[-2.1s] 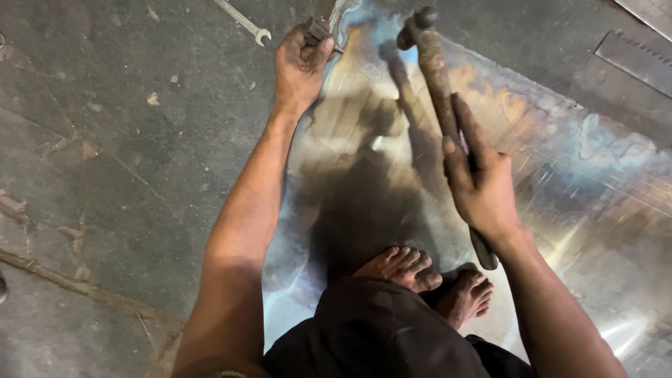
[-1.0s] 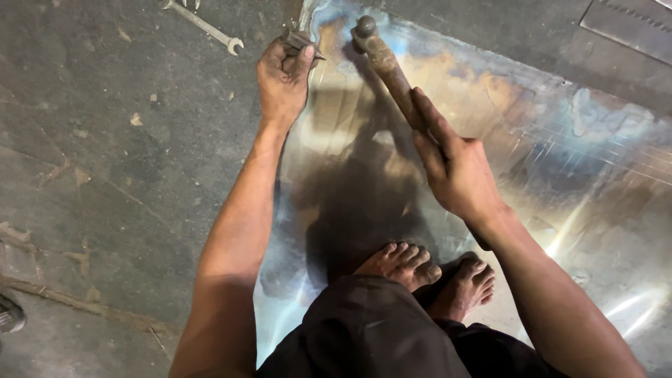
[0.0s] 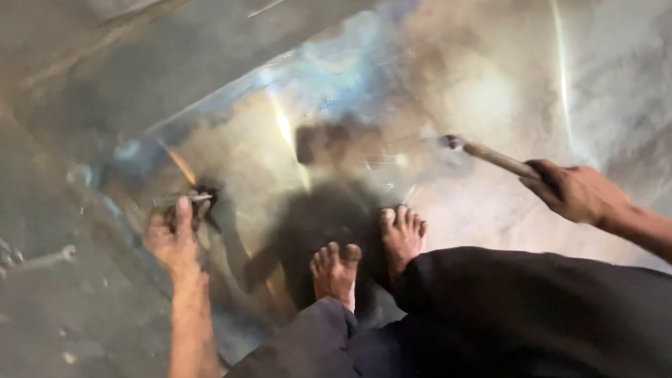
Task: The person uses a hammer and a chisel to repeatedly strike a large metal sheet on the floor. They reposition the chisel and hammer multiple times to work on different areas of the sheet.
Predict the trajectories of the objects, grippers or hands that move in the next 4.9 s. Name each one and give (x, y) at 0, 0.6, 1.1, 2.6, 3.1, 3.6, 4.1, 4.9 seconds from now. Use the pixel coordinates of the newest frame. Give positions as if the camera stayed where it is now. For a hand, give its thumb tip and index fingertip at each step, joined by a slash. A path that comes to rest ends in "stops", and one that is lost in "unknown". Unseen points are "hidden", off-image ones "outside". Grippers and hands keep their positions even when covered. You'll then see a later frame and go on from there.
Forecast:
ball-peen hammer with wooden handle: (514, 166) (514, 227) (517, 224) (446, 153) (441, 173) (433, 144) (420, 137) (401, 108)
short pointed metal chisel: (183, 198) (405, 80) (404, 89) (398, 109) (359, 59) (357, 58) (344, 46) (347, 73)
left hand: (185, 196)/(182, 190) (409, 91)/(411, 81) (403, 98)/(405, 91) (403, 111)/(407, 101) (363, 67)/(363, 59) (364, 69)/(364, 58) (358, 60)/(356, 49) (353, 75)/(362, 59)
right hand: (525, 185)/(529, 167) (512, 240)/(531, 229) (511, 243)/(524, 233) (440, 194)/(470, 157) (436, 196)/(456, 166) (429, 188)/(456, 146) (415, 168)/(436, 128) (402, 153)/(420, 106)

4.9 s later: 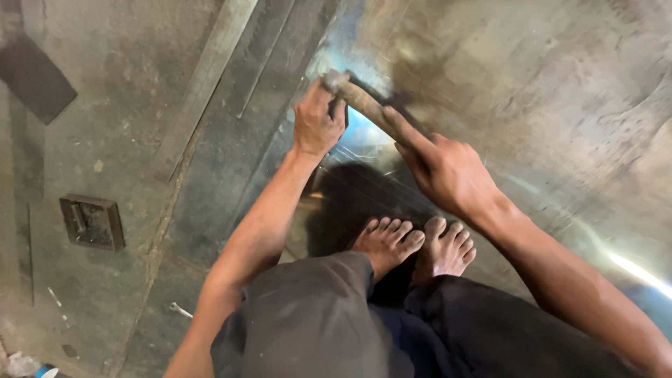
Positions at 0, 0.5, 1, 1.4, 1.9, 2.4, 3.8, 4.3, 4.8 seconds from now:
ball-peen hammer with wooden handle: (383, 118) (435, 130) (377, 112) (432, 121) (379, 127) (429, 112) (379, 104) (479, 173) (528, 320)
short pointed metal chisel: (333, 97) (317, 75) (326, 90) (310, 68) (305, 65) (300, 63) (297, 61) (333, 39) (544, 139)
left hand: (340, 93)/(338, 76) (326, 73)/(321, 65) (336, 82)/(328, 68) (318, 66)/(313, 56) (326, 77)/(320, 67) (307, 57)/(302, 48) (308, 62)/(300, 48) (340, 44)/(336, 31) (548, 142)/(548, 136)
right hand: (408, 157)/(399, 107) (444, 156)/(446, 111) (402, 148)/(392, 97) (441, 151)/(444, 104) (395, 156)/(389, 102) (435, 139)/(437, 87) (400, 149)/(395, 95) (478, 196)/(494, 158) (509, 347)/(548, 326)

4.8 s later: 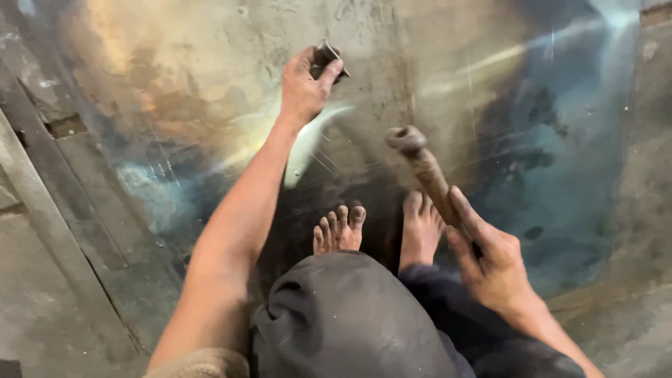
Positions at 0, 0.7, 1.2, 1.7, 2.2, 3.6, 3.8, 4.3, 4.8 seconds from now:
ball-peen hammer with wooden handle: (441, 197) (451, 108) (460, 148) (435, 131) (459, 151) (471, 149) (487, 161) (505, 164) (536, 129)
short pointed metal chisel: (334, 59) (330, 56) (325, 74) (331, 75) (365, 82) (383, 87) (394, 92) (198, 40) (195, 59)
left hand: (338, 58)/(335, 53) (340, 67)/(334, 58) (331, 79)/(328, 73) (338, 84)/(332, 75) (366, 82)/(364, 73) (390, 91)/(385, 83) (399, 101)/(397, 90) (204, 35)/(203, 38) (206, 52)/(203, 62)
right hand: (451, 230)/(456, 188) (455, 149)/(473, 100) (461, 174)/(472, 137) (450, 170)/(460, 129) (461, 176)/(472, 138) (473, 184)/(492, 143) (480, 183)/(499, 147) (498, 181)/(510, 160) (527, 147)/(529, 153)

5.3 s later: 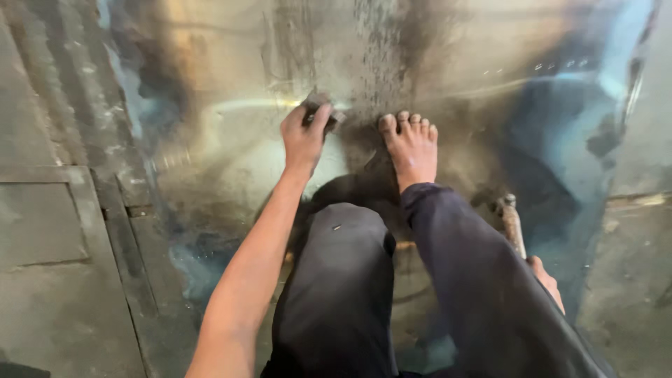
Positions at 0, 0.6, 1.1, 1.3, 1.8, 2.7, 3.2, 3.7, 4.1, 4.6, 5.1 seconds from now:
ball-peen hammer with wooden handle: (514, 233) (461, 163) (469, 210) (438, 132) (457, 146) (446, 115) (405, 100) (341, 106) (279, 101) (416, 105) (388, 108)
short pointed metal chisel: (323, 110) (350, 99) (365, 112) (350, 97) (345, 82) (302, 65) (229, 88) (232, 89) (242, 97) (287, 108) (282, 109)
left hand: (323, 112)/(324, 109) (354, 102)/(351, 95) (367, 117)/(370, 102) (359, 97)/(356, 86) (350, 85)/(343, 75) (318, 72)/(313, 63) (232, 88)/(229, 83) (238, 88)/(232, 84) (249, 87)/(240, 79) (292, 112)/(285, 102) (286, 112)/(280, 103)
right hand: (398, 139)/(390, 118) (466, 190)/(472, 177) (454, 199)/(458, 170) (445, 164)/(449, 126) (460, 178)/(471, 140) (450, 148)/(456, 105) (419, 128)/(414, 86) (367, 136)/(350, 95) (300, 119)/(269, 73) (425, 127)/(420, 85) (408, 139)/(398, 97)

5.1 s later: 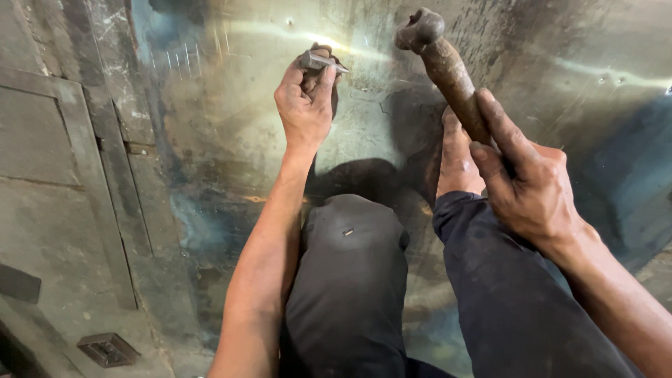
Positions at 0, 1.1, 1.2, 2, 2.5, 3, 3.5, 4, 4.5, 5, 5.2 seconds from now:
ball-peen hammer with wooden handle: (467, 105) (615, 158) (624, 134) (654, 11) outside outside outside outside outside outside outside
short pointed metal chisel: (326, 63) (233, 59) (227, 66) outside outside outside outside outside outside outside outside
left hand: (330, 67)/(325, 54) (232, 58)/(231, 52) (224, 60)/(225, 56) outside outside outside outside outside outside outside outside
right hand: (478, 150)/(487, 95) (599, 173)/(639, 141) (607, 155)/(651, 123) (633, 34)/outside outside outside outside outside outside outside outside

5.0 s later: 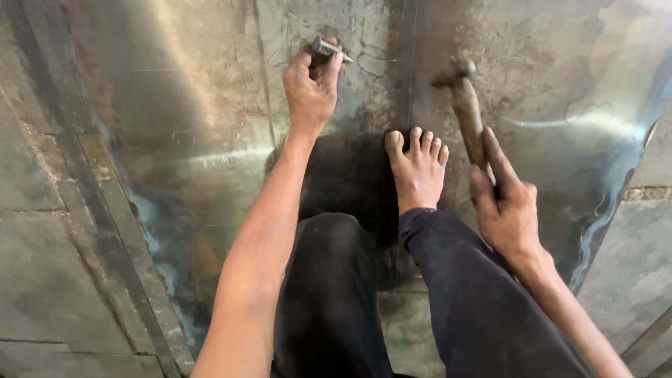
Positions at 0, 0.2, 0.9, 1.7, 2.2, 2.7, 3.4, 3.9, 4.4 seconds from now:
ball-peen hammer with wooden handle: (475, 142) (453, 117) (439, 112) (318, 114) (310, 93) (544, 231) (566, 118) outside outside
short pointed metal chisel: (333, 50) (334, 53) (195, 76) (199, 72) (157, 100) (185, 175) (217, 3) outside outside
left hand: (337, 50)/(332, 40) (341, 57)/(336, 47) (193, 73)/(187, 63) (208, 69)/(199, 65) (174, 100)/(165, 97) (194, 172)/(180, 174) (223, 23)/(223, 13) outside outside
right hand: (474, 171)/(490, 126) (467, 165)/(480, 119) (444, 143)/(449, 95) (348, 154)/(327, 103) (340, 131)/(328, 82) (538, 242)/(545, 238) (547, 134)/(559, 147) outside outside

